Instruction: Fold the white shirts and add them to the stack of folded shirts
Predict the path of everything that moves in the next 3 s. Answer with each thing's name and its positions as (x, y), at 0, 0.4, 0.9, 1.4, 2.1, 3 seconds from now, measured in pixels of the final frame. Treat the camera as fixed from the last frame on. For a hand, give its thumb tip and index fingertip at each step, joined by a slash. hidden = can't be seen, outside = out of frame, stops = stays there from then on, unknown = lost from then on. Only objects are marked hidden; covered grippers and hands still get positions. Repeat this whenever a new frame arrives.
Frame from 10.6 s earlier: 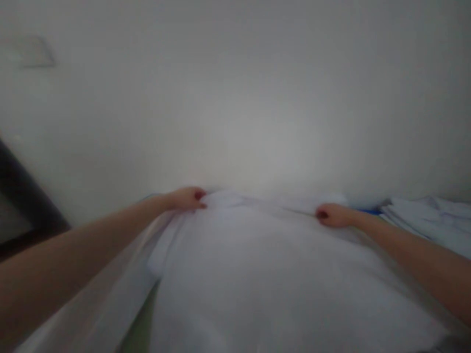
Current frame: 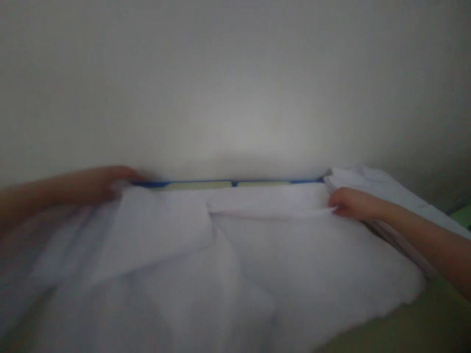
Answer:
white shirt: (235, 260) (248, 261) (262, 258) (253, 256) (257, 251) (239, 256)
left hand: (126, 188)/(143, 180) (282, 243)/(298, 227) (310, 203)/(306, 188) (312, 223)/(315, 208) (312, 212)/(306, 196) (212, 228)/(226, 210)
right hand: (338, 213)/(332, 212) (329, 167)/(324, 167) (345, 173)/(344, 175) (328, 210)/(317, 206) (333, 177)/(330, 179) (314, 194)/(307, 192)

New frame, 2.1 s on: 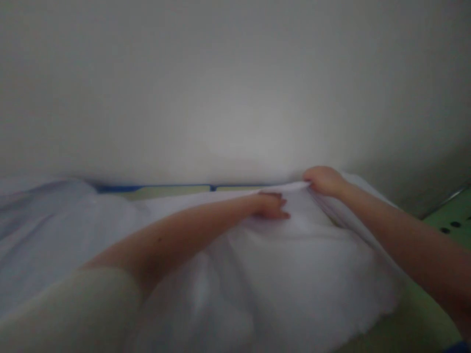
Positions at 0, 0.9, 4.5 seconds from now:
white shirt: (239, 260) (219, 267) (218, 268)
left hand: (293, 218)/(287, 202) (190, 238)/(206, 217) (90, 216)/(95, 223)
right hand: (312, 185)/(309, 186) (294, 200)/(289, 199) (305, 191)/(309, 196)

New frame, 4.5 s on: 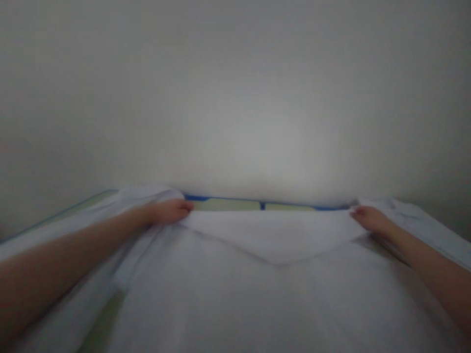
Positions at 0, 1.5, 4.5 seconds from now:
left hand: (185, 215)/(186, 220) (211, 228)/(222, 217) (194, 208)/(205, 198)
right hand: (351, 214)/(356, 219) (342, 246)/(329, 219) unknown

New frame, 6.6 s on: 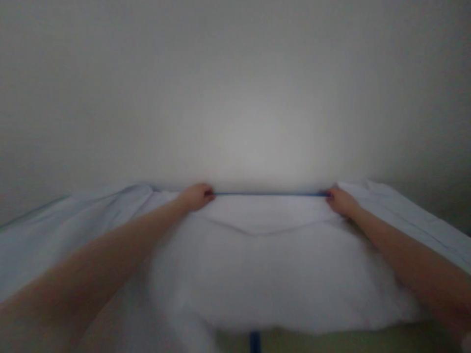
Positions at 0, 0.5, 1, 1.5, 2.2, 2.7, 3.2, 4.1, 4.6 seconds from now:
white shirt: (261, 260) (261, 264) (245, 277) (239, 280) (246, 297) (241, 288) (243, 244) (240, 249) (230, 254)
left hand: (215, 195)/(213, 194) (216, 225)/(219, 206) outside/(125, 329) (89, 324)/(126, 303) outside (72, 315)/(103, 297) (141, 253)/(162, 238) (168, 240)/(172, 238) unknown
right hand: (327, 198)/(326, 196) (313, 216)/(310, 205) (328, 335)/(300, 297) (377, 300)/(346, 284) unknown

